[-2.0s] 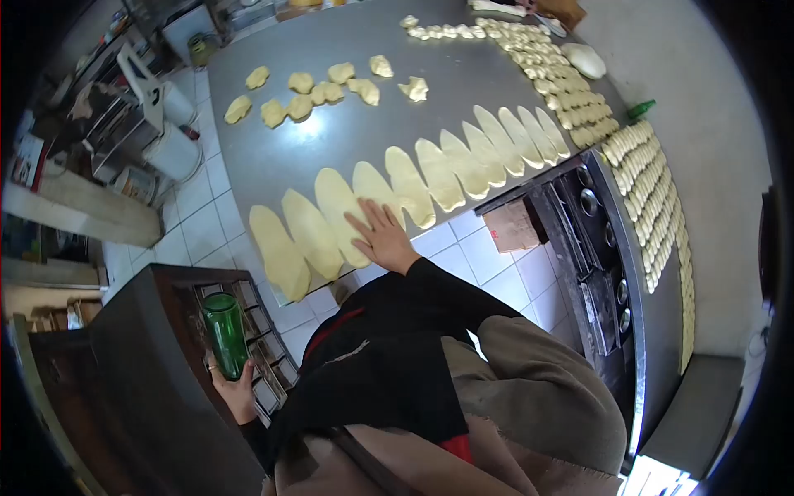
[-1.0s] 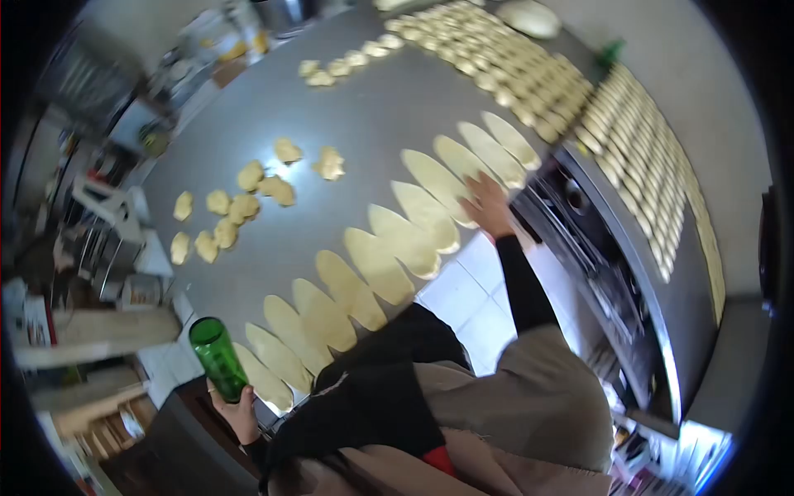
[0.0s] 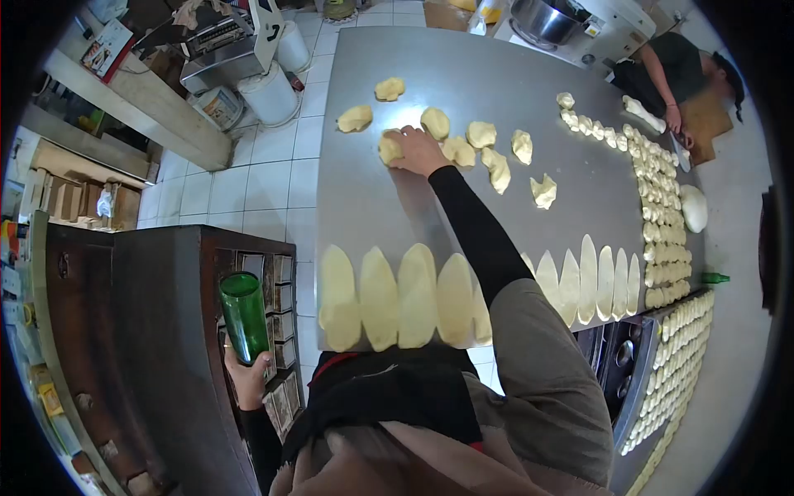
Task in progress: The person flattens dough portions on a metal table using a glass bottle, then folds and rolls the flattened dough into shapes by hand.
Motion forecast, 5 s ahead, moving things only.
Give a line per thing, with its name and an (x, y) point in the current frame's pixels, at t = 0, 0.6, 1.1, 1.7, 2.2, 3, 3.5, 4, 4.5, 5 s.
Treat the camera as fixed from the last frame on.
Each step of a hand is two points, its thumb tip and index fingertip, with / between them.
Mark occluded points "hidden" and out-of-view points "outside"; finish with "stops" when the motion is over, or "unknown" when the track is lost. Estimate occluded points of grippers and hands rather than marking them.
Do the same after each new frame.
green glass bottle: (244, 319) (243, 224) (322, 202) (329, 179) (322, 267) (318, 161) (363, 164) (358, 202) (343, 267) (339, 224)
pale dough portion: (392, 149) (324, 207) (329, 220) (335, 192) stops
pale dough portion: (424, 153) (424, 153) (424, 153) (424, 153) (421, 154) (365, 201) (372, 199) (368, 185) stops
pale dough portion: (459, 151) (459, 151) (459, 151) (459, 151) (459, 151) (459, 151) (459, 151) (459, 151) (450, 152) (408, 208)
left hand: (268, 353)/(241, 330) (244, 266)/(233, 233) (315, 215)/(310, 182) (327, 176)/(314, 169) (311, 294)/(300, 254) (317, 203)/(298, 161) (366, 168)/(352, 149) (359, 212)/(346, 185) (331, 297)/(311, 260) (330, 260)/(306, 222)
right hand: (400, 157)/(389, 136) (340, 221)/(333, 189) (325, 220)/(330, 199) (341, 166)/(353, 164) (413, 158)/(419, 141) (362, 214)/(365, 196) (380, 137)/(393, 142) (372, 204)/(384, 193) (458, 166)/(445, 149) (408, 223)/(409, 200)

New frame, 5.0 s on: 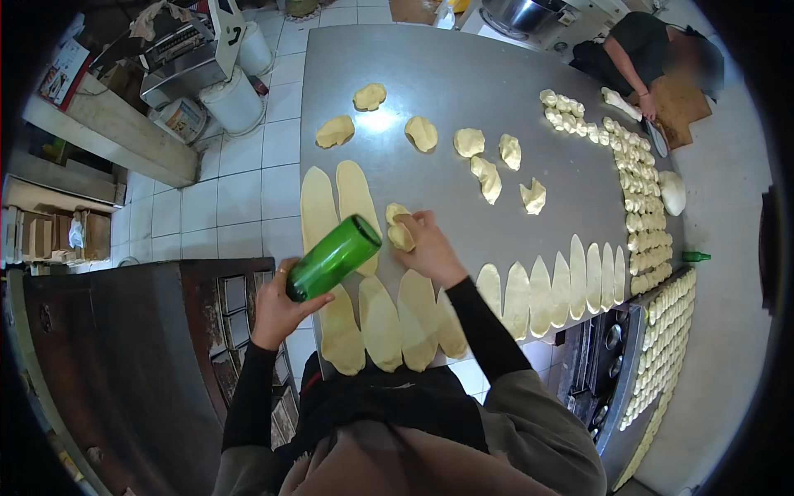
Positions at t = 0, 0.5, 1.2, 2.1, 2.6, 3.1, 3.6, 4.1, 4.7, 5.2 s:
green glass bottle: (333, 259) (393, 233) (388, 232) (377, 259) (450, 194) (422, 152) (439, 269) (376, 342) (397, 313) (473, 187)
pale dough portion: (399, 228) (399, 215) (396, 198) (400, 203) stops
pale dough portion: (486, 179) (486, 179) (486, 179) (444, 216) (448, 232) (429, 209) (439, 221) (450, 219) stops
pale dough portion: (469, 141) (469, 141) (469, 141) (469, 141) (469, 141) (469, 141) (469, 141) (469, 141) (492, 188) (484, 227)
left hand: (328, 299)/(297, 260) (391, 248)/(389, 213) (390, 246)/(370, 215) (377, 300)/(346, 259) (436, 233)/(423, 187) (426, 131)/(398, 140) (427, 282)/(415, 247) (383, 379)/(350, 353) (409, 352)/(371, 325) (472, 233)/(447, 187)
right hand: (401, 244)/(400, 220) (414, 244)/(417, 222) (404, 238)/(411, 213) (440, 235)/(445, 208) (456, 259)/(454, 240) (432, 109)/(442, 122) (455, 297)/(459, 271) (495, 181)/(494, 156) (500, 190)/(490, 171) (481, 238)/(481, 212)

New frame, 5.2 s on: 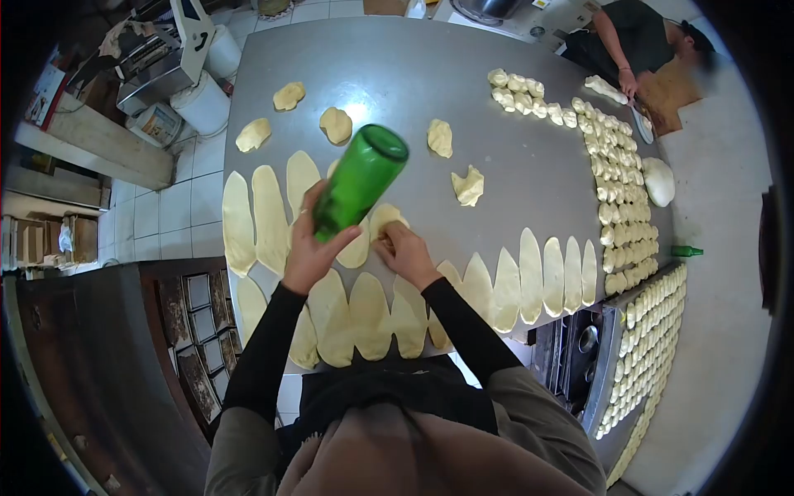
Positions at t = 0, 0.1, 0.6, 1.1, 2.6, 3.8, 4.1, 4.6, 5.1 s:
green glass bottle: (359, 181) (385, 174) (379, 156) (393, 268) (318, 316) (441, 215) (412, 163) (427, 248) (399, 288)
pale dough portion: (388, 223) (389, 225) (386, 207) (390, 216) (397, 210) stops
pale dough portion: (439, 138) (439, 138) (439, 138) (439, 138) (439, 138) (439, 138) (424, 205) (427, 199) (427, 207)
pale dough portion: (468, 186) (468, 186) (468, 186) (468, 186) (468, 186) (468, 186) (468, 186) (468, 186) (511, 181)
left hand: (357, 231)/(329, 183) (377, 214)/(358, 167) (376, 150)/(353, 148) (388, 287)/(376, 249) (329, 353)/(291, 327) (424, 228)/(418, 189) (421, 162)/(400, 147) (426, 268)/(409, 231) (394, 320)/(365, 288)
right hand: (389, 235)/(389, 206) (392, 257)/(389, 236) (388, 122)/(400, 133) (418, 287)/(418, 258) (485, 144)/(496, 131) (448, 245)/(448, 228) (422, 132)/(433, 136) (442, 266)/(447, 237) (510, 196)/(516, 170)

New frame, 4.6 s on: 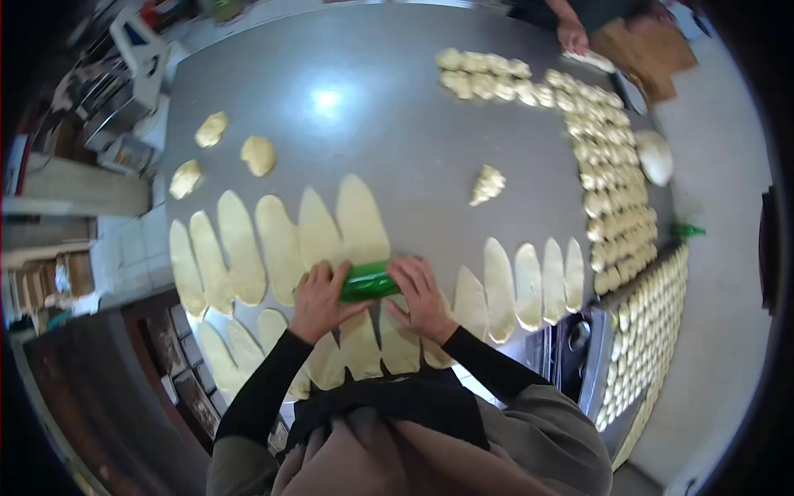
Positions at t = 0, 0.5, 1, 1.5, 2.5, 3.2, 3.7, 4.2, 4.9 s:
green glass bottle: (367, 281) (339, 328) (333, 317) (338, 294) (384, 154) (392, 329) (245, 350) (239, 346) (238, 350)
pale dough portion: (488, 185) (478, 183) (407, 241) (407, 237) (397, 211) (400, 220) stops
left hand: (369, 301)/(346, 263) (337, 361)/(304, 331) (335, 355)/(298, 325) (338, 336)/(302, 295) (383, 142)/(355, 149) (383, 358)/(358, 319) (261, 394)/(247, 363) (254, 391)/(238, 358) (256, 393)/(235, 355)
right hand: (386, 299)/(387, 268) (471, 200)/(476, 169) (421, 246)/(413, 232) (417, 255)/(413, 242) (389, 121)/(405, 133) (427, 239)/(420, 233) (422, 236)/(414, 231) (418, 235)/(414, 232) (396, 231)/(389, 231)

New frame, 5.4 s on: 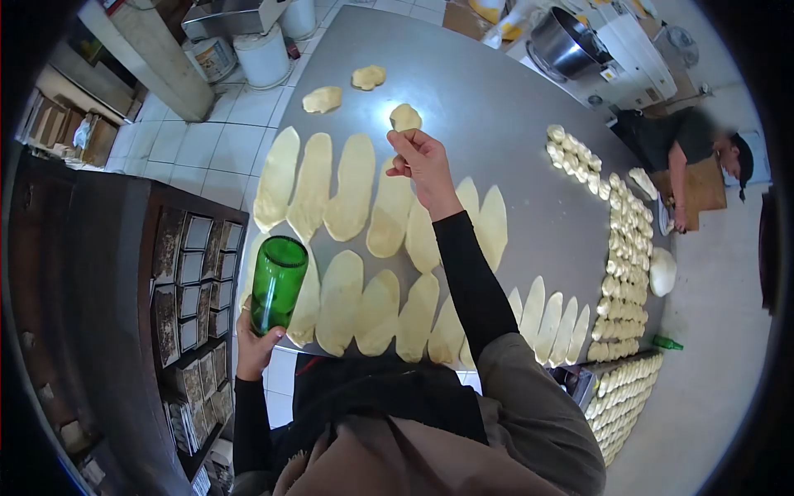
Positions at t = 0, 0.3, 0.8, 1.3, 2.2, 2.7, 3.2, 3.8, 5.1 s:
green glass bottle: (277, 286) (248, 285) (281, 299) (483, 226) (516, 182) (502, 296) outside (113, 349) outside
pale dough portion: (404, 119) (404, 122) (481, 153) (525, 249) (506, 231) (517, 223) stops
pale dough portion: (323, 99) (323, 99) (323, 99) (323, 99) (323, 99) (323, 99) (323, 99) (323, 99) (601, 275)
pale dough portion: (368, 77) (368, 77) (368, 77) (368, 77) (368, 77) (368, 77) (368, 77) (356, 94) (592, 303)
left hand: (284, 329)/(263, 295) (261, 322)/(248, 301) (293, 341)/(272, 314) (481, 278)/(467, 229) (518, 170)/(498, 160) (489, 319)/(477, 280) outside (90, 373)/(92, 403) outside
right hand: (394, 149)/(390, 145) (420, 119)/(425, 105) (492, 172)/(499, 132) (530, 255)/(537, 241) (537, 153)/(536, 166) (558, 285)/(557, 270) (410, 107)/(414, 87) (332, 79)/(332, 68) (604, 289)/(611, 273)

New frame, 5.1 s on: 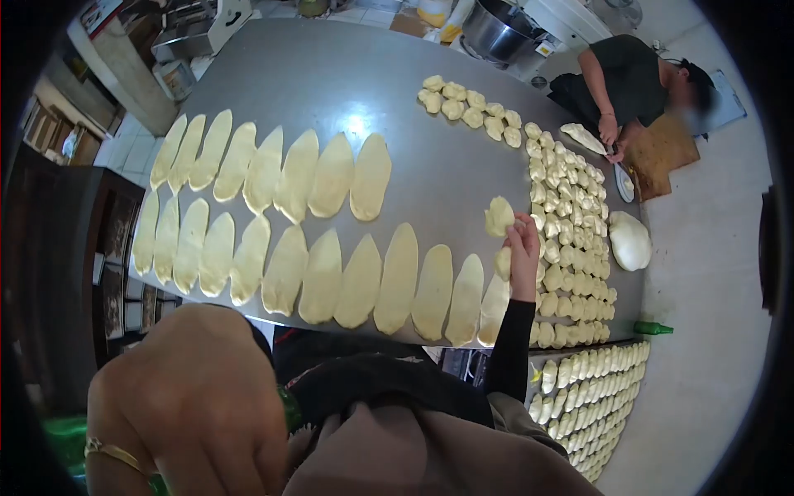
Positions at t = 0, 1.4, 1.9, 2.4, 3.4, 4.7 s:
green glass bottle: (124, 446) (145, 412) (247, 142) (420, 139) (408, 231) (430, 173)
pale dough portion: (499, 216) (433, 205) (430, 184) (400, 194) (406, 184) (404, 194)
pale dough portion: (504, 262) (496, 217) (496, 217) (496, 217) (496, 217) (428, 212)
left hand: (112, 477)/outside (137, 430)/(152, 428) (256, 203)/(275, 160) (410, 166)/(403, 125) (392, 250)/(387, 211) (435, 186)/(431, 161)
right hand: (505, 233)/(515, 212) (445, 206)/(447, 188) (425, 196)/(437, 173) (393, 219)/(390, 211) (430, 250)/(433, 224) (446, 166)/(454, 167)

